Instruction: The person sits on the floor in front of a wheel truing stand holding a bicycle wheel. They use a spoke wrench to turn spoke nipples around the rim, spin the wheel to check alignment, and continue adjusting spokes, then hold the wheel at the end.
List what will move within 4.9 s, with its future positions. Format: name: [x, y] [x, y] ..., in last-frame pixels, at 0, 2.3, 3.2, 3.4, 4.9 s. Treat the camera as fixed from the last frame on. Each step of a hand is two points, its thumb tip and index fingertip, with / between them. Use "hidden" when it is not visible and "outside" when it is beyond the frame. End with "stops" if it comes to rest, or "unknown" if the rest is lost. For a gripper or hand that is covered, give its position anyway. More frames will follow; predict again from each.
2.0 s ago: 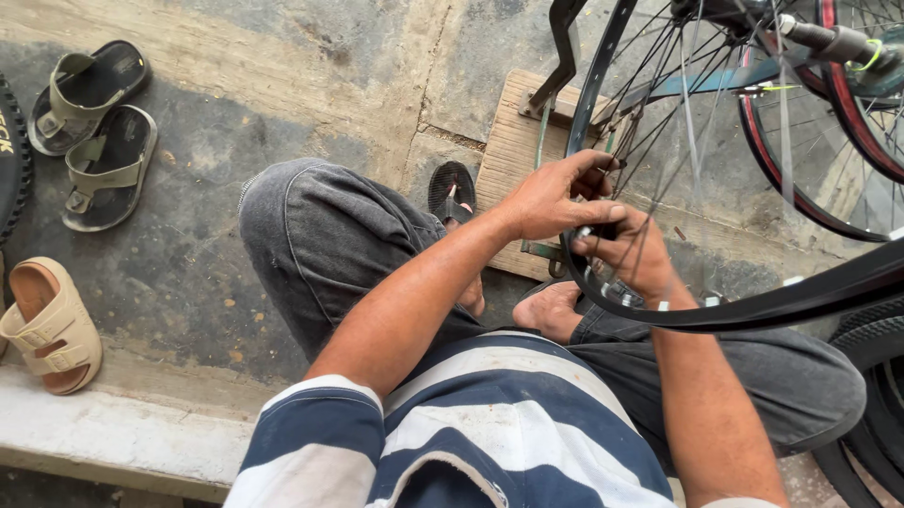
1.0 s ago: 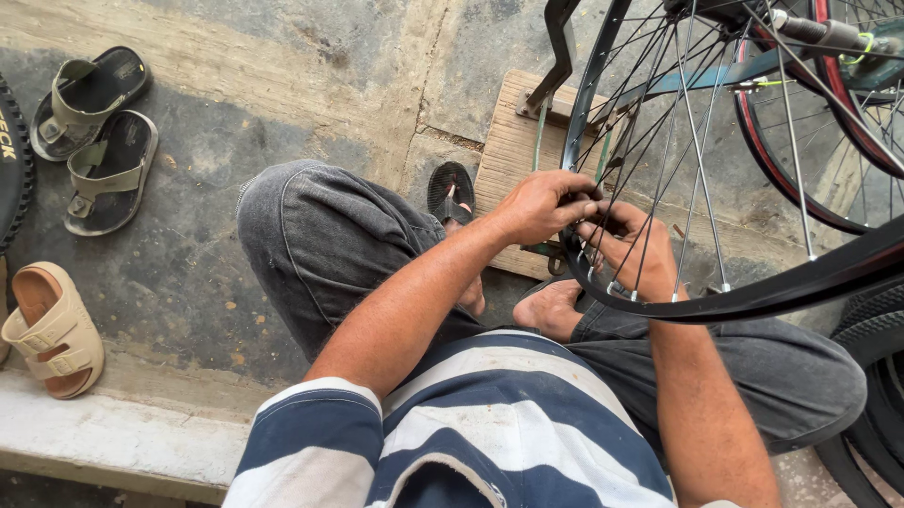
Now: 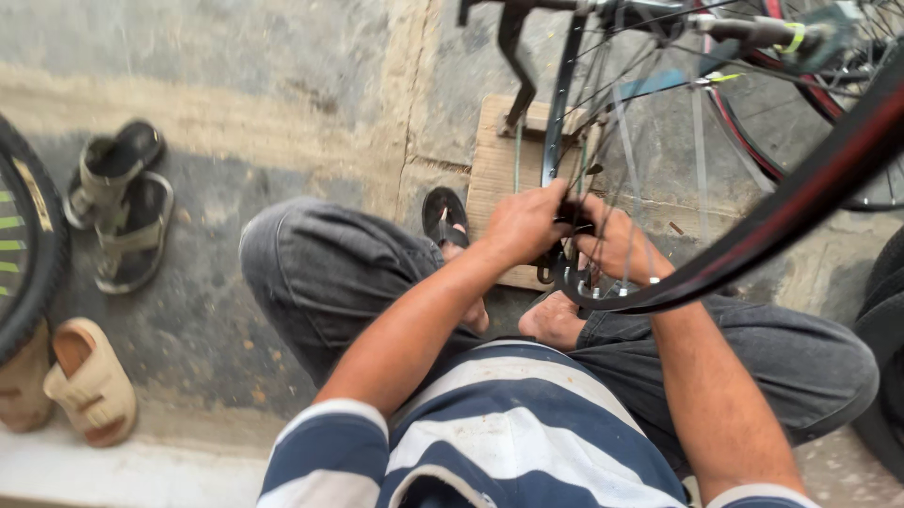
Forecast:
black spoked bicycle wheel with red rim strip: [699, 120] outside outside outside [651, 130]
small round metal spoke wrench: hidden hidden [594, 265] [595, 266] [617, 231]
left hand: [570, 224]/[562, 192] [471, 124]/[440, 111] [585, 341]/[631, 330] [590, 338]/[635, 329] [530, 289]/[534, 261]
right hand: [582, 237]/[567, 207] [579, 227]/[590, 212] [589, 275]/[593, 247] [588, 274]/[588, 251] [616, 232]/[623, 227]

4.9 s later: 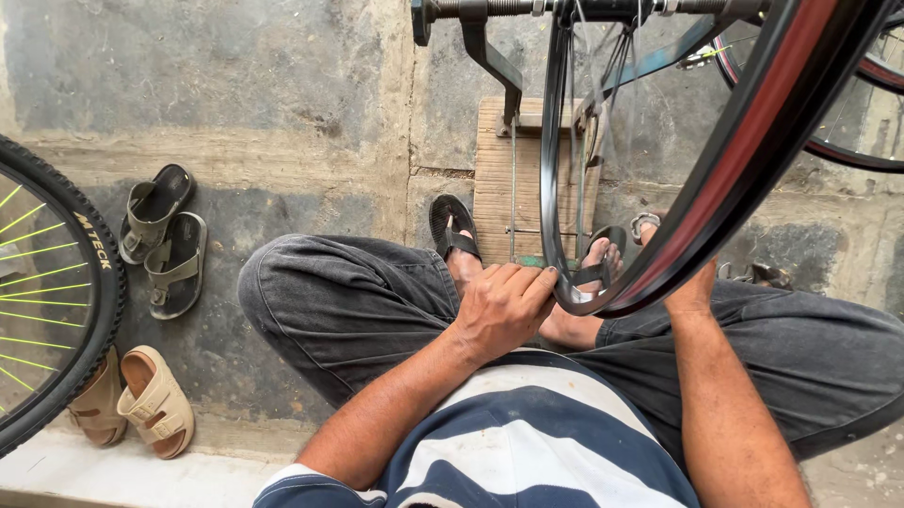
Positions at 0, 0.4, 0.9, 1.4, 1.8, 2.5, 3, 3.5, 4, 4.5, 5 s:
black spoked bicycle wheel with red rim strip: [671, 120] [671, 119] [674, 122] [691, 116] [730, 94] [732, 101] [733, 101] [732, 102] [728, 102] [717, 100] [730, 95]
small round metal spoke wrench: [646, 227] [644, 226] [644, 229] [639, 230] [619, 223] [616, 235] [607, 231] [591, 239] [592, 249] [593, 263] [585, 254]
left hand: [553, 299]/[554, 272] [551, 293]/[555, 269] [561, 309]/[562, 286] [539, 220]/[536, 206] [586, 194]/[594, 179] [598, 202]/[605, 186] [598, 200]/[604, 186] [597, 216]/[597, 196] [599, 238]/[586, 217] [592, 286]/[605, 267] [596, 233]/[579, 223]
right hand: [644, 229]/[652, 223] [640, 226]/[647, 217] [641, 230]/[648, 217] [638, 228]/[644, 212] [615, 226]/[608, 209] [613, 235]/[609, 218] [607, 231]/[603, 223] [592, 246]/[590, 228] [579, 277]/[591, 261] [603, 311]/[615, 299] [591, 262]/[599, 237]

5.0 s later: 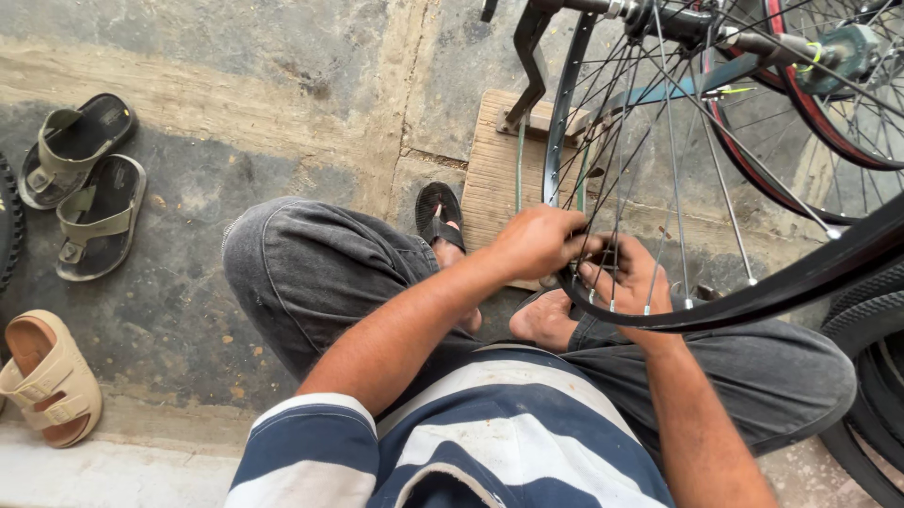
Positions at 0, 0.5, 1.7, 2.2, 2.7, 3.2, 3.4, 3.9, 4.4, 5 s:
black spoked bicycle wheel with red rim strip: [713, 134] [709, 142] [702, 141] [701, 148] [707, 149] [710, 152] [709, 151] [693, 166] [666, 173] [672, 173]
small round metal spoke wrench: [581, 261] [597, 248] [569, 252] [559, 251] [563, 243] [588, 285] [559, 249] [567, 224] [574, 233] [560, 229]
left hand: [594, 242]/[576, 231] [586, 202]/[579, 195] [590, 210]/[585, 200] [587, 207]/[583, 201] [586, 202]/[576, 199] [601, 221]/[589, 220] [586, 207]/[578, 202] [575, 204]/[568, 189] [565, 212]/[558, 175] [568, 217]/[560, 179]
right hand: [586, 270]/[595, 247] [597, 248]/[599, 230] [586, 255]/[566, 236] [557, 260]/[567, 239] [549, 248]/[579, 256] [603, 285]/[569, 266] [552, 262]/[556, 245] [574, 232]/[568, 218] [579, 232]/[575, 216] [546, 236]/[554, 223]

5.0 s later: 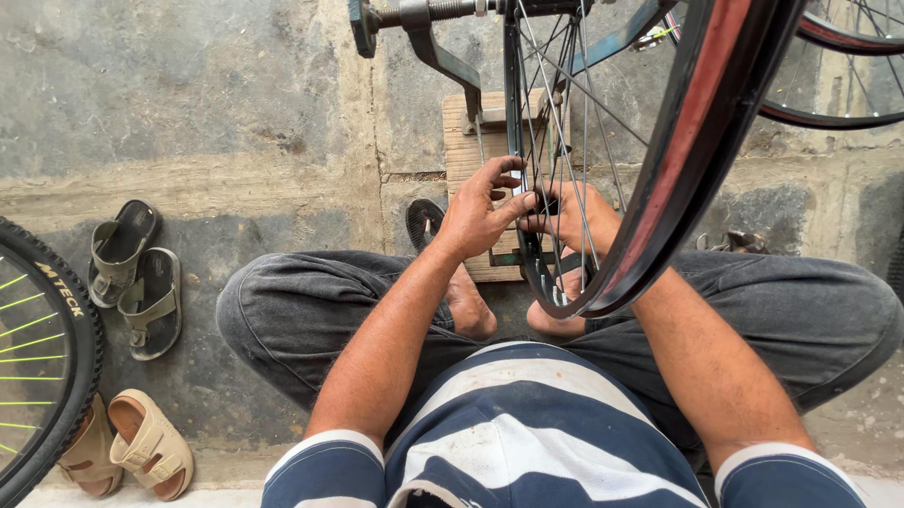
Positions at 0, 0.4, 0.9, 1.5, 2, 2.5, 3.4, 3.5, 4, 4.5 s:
black spoked bicycle wheel with red rim strip: [629, 124] [634, 122] [635, 123] [633, 129] [648, 116] [651, 113] [650, 117] [650, 114] [648, 108] [658, 81]
small round metal spoke wrench: [537, 210] [539, 208] [540, 210] [554, 188] [587, 210] [587, 208] [583, 209] [584, 209] [575, 213] [549, 209]
left hand: [533, 199]/[520, 162] [533, 200]/[521, 164] [534, 200]/[522, 165] [560, 249]/[552, 212] [539, 299]/[537, 271] [542, 302]/[540, 277] [537, 294]/[534, 278] [538, 292]/[537, 276] [550, 305]/[547, 281] [538, 193]/[539, 177]
right hand: [523, 222]/[531, 206] [532, 221]/[526, 208] [521, 223]/[535, 204] [547, 191]/[555, 181] [593, 204]/[599, 194] [591, 202]/[593, 194] [589, 205]/[591, 197] [588, 202]/[591, 195] [580, 207]/[581, 191] [545, 212]/[542, 198]

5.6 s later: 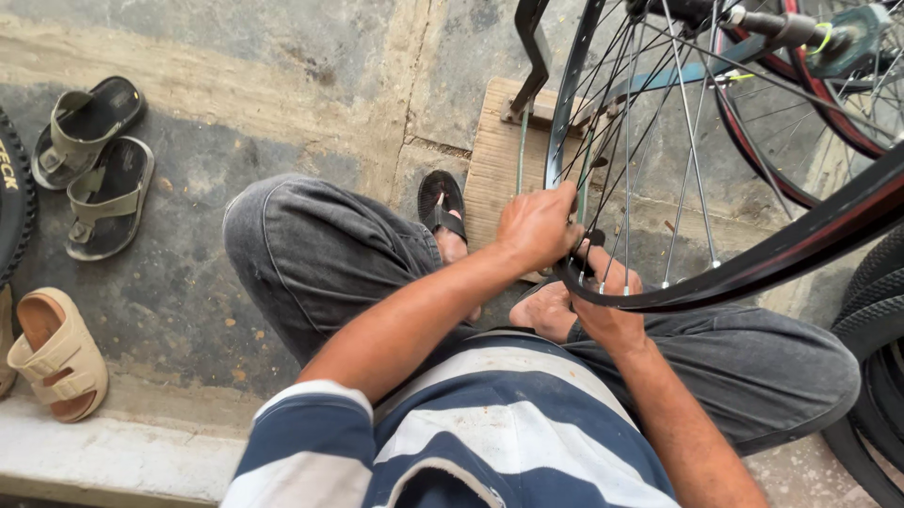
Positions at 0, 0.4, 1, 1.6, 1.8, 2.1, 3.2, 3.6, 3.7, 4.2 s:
black spoked bicycle wheel with red rim strip: [706, 124] [718, 118] [710, 139] [728, 148] [710, 154] [706, 158] [728, 145] [709, 123] stops
small round metal spoke wrench: [578, 237] [580, 248] [559, 223] [604, 211] [608, 212] [608, 213] [591, 219] [573, 215] stops
left hand: [585, 232]/[571, 209] [592, 262]/[589, 248] [568, 206]/[557, 201] [601, 305]/[616, 275] [558, 281]/[562, 259] [556, 286]/[561, 266] [584, 279]/[581, 253] [578, 188]/[576, 174] stops
right hand: [563, 261]/[578, 258] [583, 291]/[593, 286] [558, 231]/[564, 220] [608, 216]/[607, 196] [612, 213]/[610, 193] [611, 216]/[607, 196] [592, 227]/[591, 203] [579, 225]/[576, 202] [577, 223]/[574, 206] [570, 211]/[571, 210]

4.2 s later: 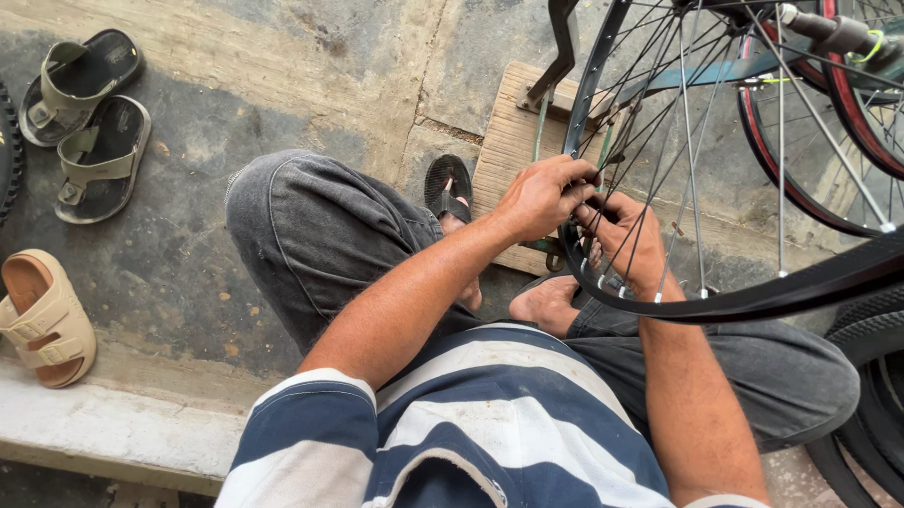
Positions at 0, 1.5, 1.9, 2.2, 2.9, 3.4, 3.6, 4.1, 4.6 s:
small round metal spoke wrench: [582, 209] [573, 221] [611, 207] [583, 215] [582, 215] [574, 216] [576, 214] [608, 226] [580, 222]
left hand: [589, 189]/[592, 176] [596, 204]/[587, 167] [607, 199]/[594, 132] [609, 200]/[596, 134] [610, 200]/[595, 134] [607, 200]/[595, 134] [609, 198]/[594, 132] [620, 196]/[607, 136] [610, 195]/[599, 137]
right hand: [580, 207]/[580, 206] [589, 228]/[581, 206] [613, 202]/[611, 195] [588, 216]/[590, 200] [574, 207]/[585, 203] [578, 223]/[580, 211] [583, 224]/[588, 210] [608, 227]/[608, 210] [589, 226]/[591, 208]

